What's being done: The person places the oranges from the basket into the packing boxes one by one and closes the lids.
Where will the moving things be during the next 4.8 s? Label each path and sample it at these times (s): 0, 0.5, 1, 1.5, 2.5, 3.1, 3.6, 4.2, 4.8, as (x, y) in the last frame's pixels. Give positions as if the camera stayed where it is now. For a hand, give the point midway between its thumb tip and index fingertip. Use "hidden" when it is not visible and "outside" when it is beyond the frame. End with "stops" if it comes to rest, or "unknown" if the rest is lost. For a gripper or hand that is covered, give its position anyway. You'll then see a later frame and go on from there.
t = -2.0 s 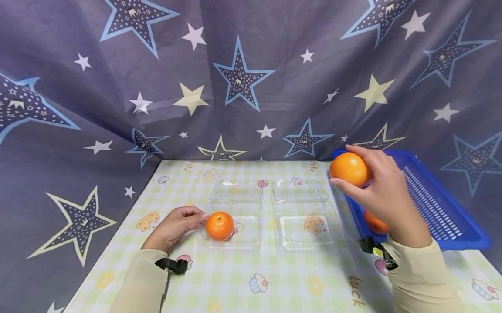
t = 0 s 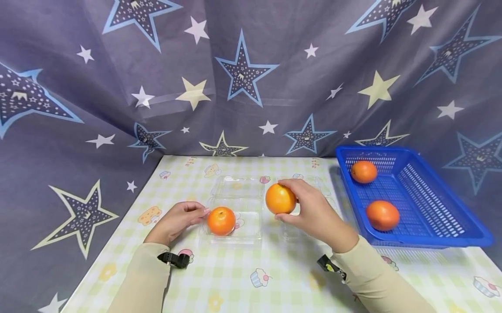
orange: (281, 199) (269, 207) (261, 212) (254, 214) (246, 222) (246, 223) (246, 223) (245, 222) (247, 218)
right hand: (270, 200) (261, 208) (254, 214) (248, 216) (249, 218) (244, 220) (248, 216) (239, 215) (240, 211)

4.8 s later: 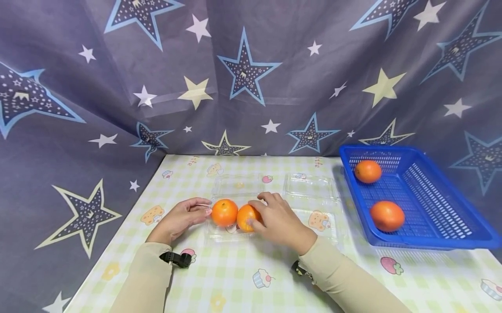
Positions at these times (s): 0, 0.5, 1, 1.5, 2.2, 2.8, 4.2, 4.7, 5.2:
left hand: (206, 206) (206, 203) (208, 201) (207, 192) (208, 185) (207, 184) (198, 193) (200, 202) (200, 208)
right hand: (243, 211) (246, 208) (252, 196) (256, 188) (257, 185) (262, 182) (262, 201) (261, 209) (261, 217)

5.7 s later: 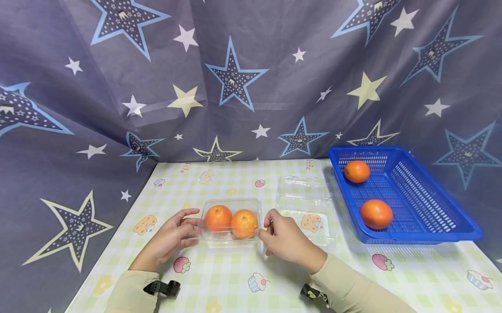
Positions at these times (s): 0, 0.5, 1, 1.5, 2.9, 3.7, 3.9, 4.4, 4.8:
left hand: (193, 218) (194, 227) (194, 235) stops
right hand: (254, 229) (253, 234) (253, 243) (249, 245) (247, 241) stops

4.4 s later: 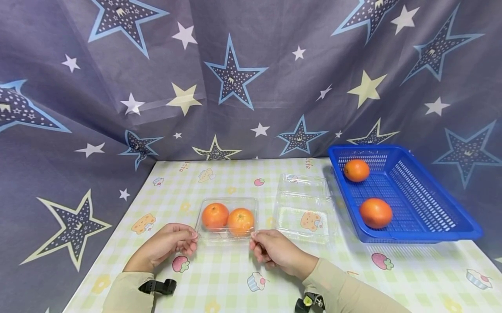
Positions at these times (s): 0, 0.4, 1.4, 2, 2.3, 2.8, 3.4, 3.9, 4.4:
orange: (241, 222) (240, 222) (229, 220) stops
clear plastic clamshell box: (227, 221) (225, 220) (213, 218) stops
orange: (215, 217) (214, 216) (203, 214) stops
left hand: (192, 237) (191, 237) (177, 229) (201, 196) (225, 194) (247, 195) (267, 212) stops
right hand: (245, 241) (244, 240) (241, 245) (252, 236) (263, 225) (280, 210) (305, 193) (324, 180) (339, 175)

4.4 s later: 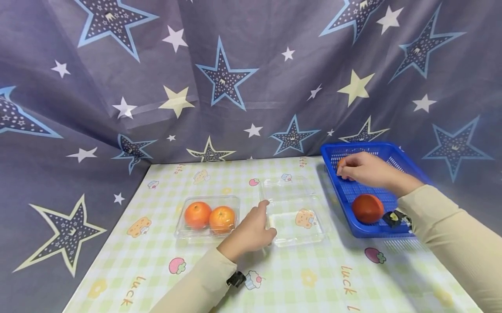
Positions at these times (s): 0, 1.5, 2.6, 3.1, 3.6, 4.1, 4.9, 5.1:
orange: (367, 209) (367, 209) (366, 208) (365, 205) (362, 199) (362, 193) (360, 188) (361, 187)
left hand: (264, 213) (262, 223) stops
right hand: (330, 173) (345, 200) (351, 205) (350, 202) (350, 195) (352, 189) stops

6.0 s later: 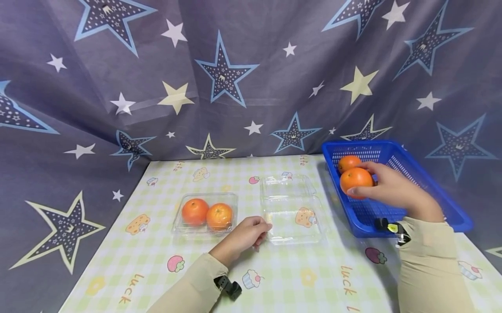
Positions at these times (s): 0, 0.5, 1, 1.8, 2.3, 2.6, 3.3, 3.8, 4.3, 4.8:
orange: (356, 183) (346, 184) (335, 187) (314, 199) (305, 205) (300, 209) (292, 217) (288, 219) (284, 220) (283, 221)
right hand: (344, 178) (333, 181) (324, 187) (305, 199) (296, 205) (292, 209) (284, 216) (280, 217) (276, 219) (275, 218)

